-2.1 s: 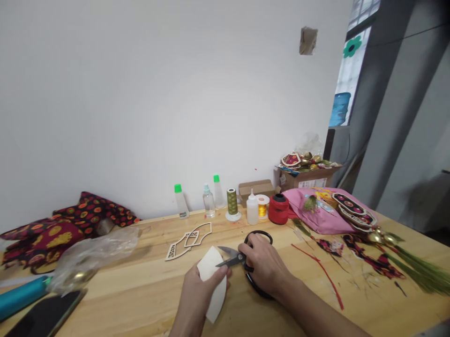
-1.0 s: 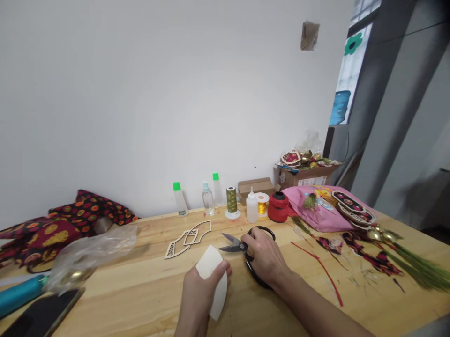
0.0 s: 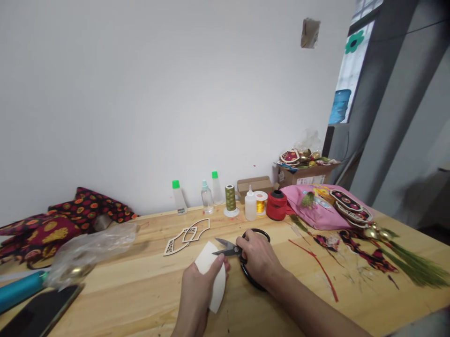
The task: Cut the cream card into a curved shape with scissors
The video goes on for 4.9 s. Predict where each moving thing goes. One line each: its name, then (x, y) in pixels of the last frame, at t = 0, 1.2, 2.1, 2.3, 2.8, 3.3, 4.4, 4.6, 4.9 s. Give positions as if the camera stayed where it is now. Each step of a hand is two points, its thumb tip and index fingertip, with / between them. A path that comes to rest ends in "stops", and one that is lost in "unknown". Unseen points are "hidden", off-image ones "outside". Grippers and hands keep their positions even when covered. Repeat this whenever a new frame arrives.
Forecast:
black-handled scissors: (240, 251) (249, 246) (245, 248) (243, 253) (242, 252) (245, 244) stops
left hand: (225, 254)/(222, 258) (224, 254)/(220, 258) (227, 256)/(223, 264) (227, 256)/(223, 266) (228, 256)/(225, 265) (231, 260)/(227, 271) (229, 260)/(226, 262) (228, 259)/(229, 263) (227, 256)/(228, 265)
right hand: (244, 252)/(240, 251) (251, 252)/(247, 244) (250, 250)/(244, 248) (247, 253)/(243, 252) (247, 252)/(243, 250) (251, 247)/(246, 245) (249, 247)/(239, 238) (248, 245)/(239, 238) (238, 243)/(234, 237)

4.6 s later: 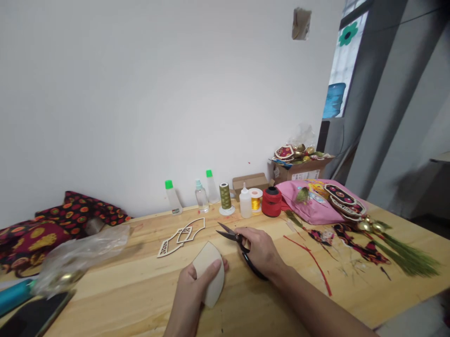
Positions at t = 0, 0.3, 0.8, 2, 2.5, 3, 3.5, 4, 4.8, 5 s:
cream fan-shaped card: (211, 271) (212, 276) (212, 266) (190, 242) (191, 245) (194, 246) (190, 246) (190, 246) stops
black-handled scissors: (241, 242) (239, 240) (238, 229) (227, 240) (230, 239) (236, 233) (231, 237) stops
left hand: (221, 258)/(223, 262) (220, 256)/(222, 264) (208, 251)/(213, 247) (193, 236)/(190, 223) (193, 240)/(189, 229) (194, 241)/(190, 230) (194, 240)/(189, 228) (192, 240)/(188, 228) (189, 239)/(184, 229) (189, 240)/(183, 230)
right hand: (242, 244)/(233, 236) (231, 242)/(228, 236) (225, 236)/(222, 223) (232, 246)/(225, 238) (234, 245)/(228, 239) (238, 239)/(233, 233) (235, 243)/(230, 237) stops

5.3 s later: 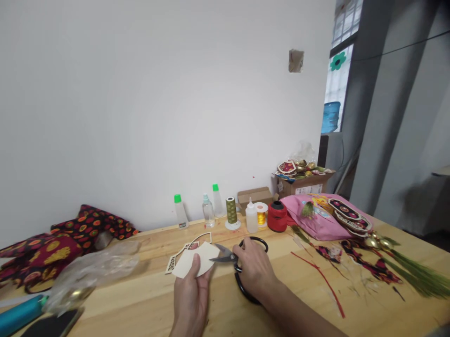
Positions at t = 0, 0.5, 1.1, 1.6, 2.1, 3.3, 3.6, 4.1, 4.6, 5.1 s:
cream fan-shaped card: (197, 260) (198, 259) (194, 261) (195, 259) (210, 258) (212, 251) (211, 251) (210, 250) (211, 252) (217, 243)
black-handled scissors: (236, 258) (239, 254) (239, 250) (239, 248) (241, 252) (244, 255) (244, 254) (242, 255) (242, 259) (249, 249)
left hand: (200, 253)/(194, 242) (199, 254)/(193, 244) (198, 254)/(191, 244) (196, 253)/(190, 243) (218, 255)/(210, 242) (224, 257)/(216, 242) (223, 256)/(214, 242) (222, 256)/(213, 243) (224, 256)/(211, 239) (229, 256)/(222, 251)
right hand: (242, 263)/(237, 255) (242, 260)/(237, 251) (247, 257)/(241, 245) (247, 255)/(241, 245) (230, 254)/(225, 242) (231, 254)/(230, 244) (231, 255)/(231, 243) (229, 257)/(229, 245) (230, 258)/(228, 246) (235, 250)/(235, 237)

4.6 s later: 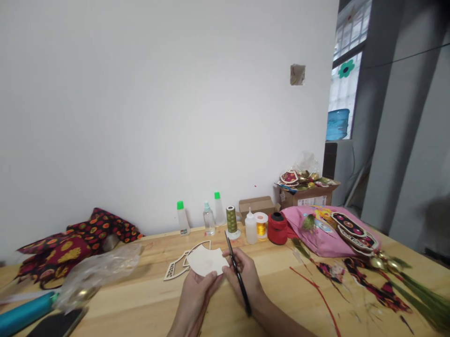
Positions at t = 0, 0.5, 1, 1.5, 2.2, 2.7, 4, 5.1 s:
cream fan-shaped card: (207, 261) (214, 252) (205, 263) (205, 263) (213, 252) (212, 256) (212, 267) (220, 253)
black-handled scissors: (237, 271) (244, 261) (231, 274) (232, 272) (241, 261) (238, 265) (238, 270) (249, 252)
left hand: (220, 267)/(209, 248) (224, 267)/(218, 261) (217, 266)/(213, 256) (217, 267)/(213, 255) (206, 262)/(205, 250) (210, 264)/(208, 256) (200, 263)/(197, 253) (212, 265)/(207, 254)
right hand: (226, 269)/(224, 256) (230, 261)/(231, 248) (223, 276)/(218, 264) (222, 276)/(218, 261) (226, 262)/(229, 249) (225, 267)/(227, 254) (232, 274)/(225, 262) (236, 256)/(237, 243)

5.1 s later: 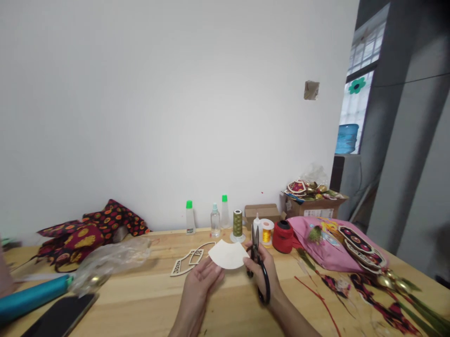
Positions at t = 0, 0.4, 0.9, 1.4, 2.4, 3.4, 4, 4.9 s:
cream fan-shaped card: (229, 255) (229, 257) (225, 259) (226, 257) (229, 253) (224, 268) (225, 270) (223, 271)
left hand: (220, 265)/(215, 254) (218, 266)/(220, 261) (225, 269)/(225, 274) (227, 266)/(229, 275) (219, 262)/(219, 262) (211, 260)/(211, 257) (212, 260)/(215, 262) (202, 260)/(205, 259)
right hand: (244, 259)/(245, 247) (246, 255)/(248, 244) (241, 262)/(242, 250) (243, 260)/(244, 249) (245, 257)/(247, 245) (239, 266)/(240, 253) stops

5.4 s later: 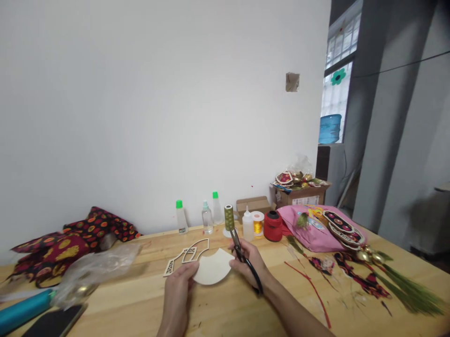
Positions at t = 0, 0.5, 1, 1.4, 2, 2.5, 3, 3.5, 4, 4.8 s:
cream fan-shaped card: (212, 269) (210, 270) (223, 248) (225, 242) (223, 245) (226, 244) stops
black-handled scissors: (241, 256) (236, 261) (251, 243) (253, 241) (250, 240) (254, 243) (253, 244) stops
left hand: (201, 263)/(200, 262) (193, 260)/(191, 259) (189, 261)/(196, 264) (241, 284)/(236, 296) (235, 271)/(227, 289) (224, 266)/(213, 286) (219, 261)/(214, 288) (220, 260)/(215, 288) (218, 260)/(215, 289) (208, 254)/(211, 282)
right hand: (231, 265)/(230, 250) (228, 270)/(224, 255) (239, 247)/(241, 236) (242, 243)/(243, 232) (240, 245)/(239, 233) (242, 247)/(243, 235) stops

